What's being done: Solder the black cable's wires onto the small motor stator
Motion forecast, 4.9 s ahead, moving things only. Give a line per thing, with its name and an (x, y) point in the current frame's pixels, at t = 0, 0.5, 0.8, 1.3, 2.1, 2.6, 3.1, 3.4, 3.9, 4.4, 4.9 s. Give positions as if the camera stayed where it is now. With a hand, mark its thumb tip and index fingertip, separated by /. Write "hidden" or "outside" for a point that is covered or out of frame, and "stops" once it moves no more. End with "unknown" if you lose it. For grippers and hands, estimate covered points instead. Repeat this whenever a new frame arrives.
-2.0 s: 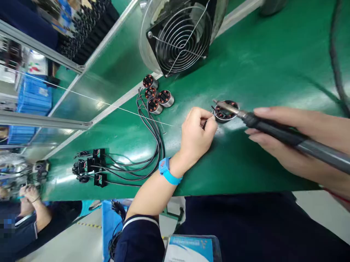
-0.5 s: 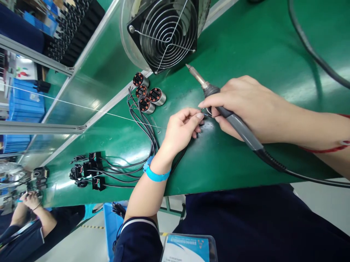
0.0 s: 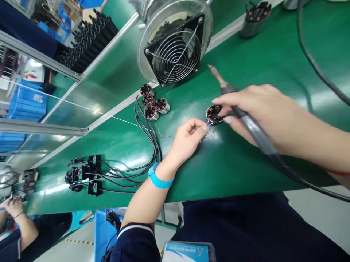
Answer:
soldering iron: (242, 115) (270, 149) (271, 148) (268, 145) (267, 146) (268, 143) (246, 118) (235, 106) (229, 108) (232, 103) (241, 114)
small motor stator with copper coils: (215, 114) (217, 114) (217, 114) (217, 114) (217, 114) (217, 114) (217, 114) (217, 114) (215, 114) (216, 114) (221, 133)
left hand: (210, 125)/(206, 129) (211, 126)/(207, 130) (211, 126)/(208, 130) (213, 127)/(209, 130) (218, 123)/(209, 130) (212, 125)/(210, 130) (211, 125)/(209, 129) (211, 125)/(208, 129) (212, 125)/(209, 129) (209, 126)/(206, 127) (204, 123)/(203, 129)
right hand: (226, 116)/(211, 106) (250, 150)/(251, 145) (252, 149)/(253, 150) (252, 149)/(251, 153) (251, 151)/(252, 154) (253, 149)/(245, 137) unknown

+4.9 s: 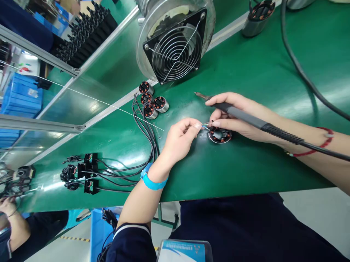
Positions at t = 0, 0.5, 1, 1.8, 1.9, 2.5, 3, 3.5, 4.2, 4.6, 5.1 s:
soldering iron: (241, 115) (227, 124) (235, 114) (235, 133) (237, 125) (232, 120) (214, 122) (222, 114) (215, 117) (221, 115) (231, 112)
small motor stator with copper coils: (220, 134) (224, 136) (221, 136) (218, 136) (218, 134) (215, 124) (211, 124) (209, 125) (208, 121) (213, 121) (215, 121)
left hand: (203, 123)/(202, 129) (204, 122)/(203, 134) (205, 122)/(200, 131) (203, 122)/(200, 130) (203, 122)/(200, 130) (204, 123)/(202, 127) (201, 122)/(198, 126) stops
right hand: (211, 124)/(206, 106) (214, 128)/(197, 122) (213, 125)/(205, 105) (213, 130)/(206, 117) (210, 128)/(209, 112) (212, 120)/(216, 103) (209, 118)/(194, 120) (205, 120)/(198, 107) (202, 118)/(191, 110) (211, 120)/(199, 111) (211, 119)/(205, 105)

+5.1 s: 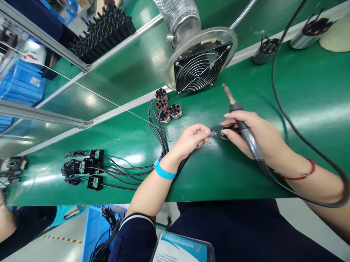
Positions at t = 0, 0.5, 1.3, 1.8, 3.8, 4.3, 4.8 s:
soldering iron: (243, 127) (237, 134) (226, 133) (229, 132) hidden hidden hidden
small motor stator with copper coils: (225, 132) (226, 131) hidden hidden hidden (172, 122) (172, 122)
black cable with thin wire ends: (182, 164) (182, 165) (182, 165) (182, 165) (162, 161) stops
right hand: (224, 130)/(220, 118) (224, 135)/(219, 128) (215, 133)/(212, 125) (215, 133)/(211, 124) unknown

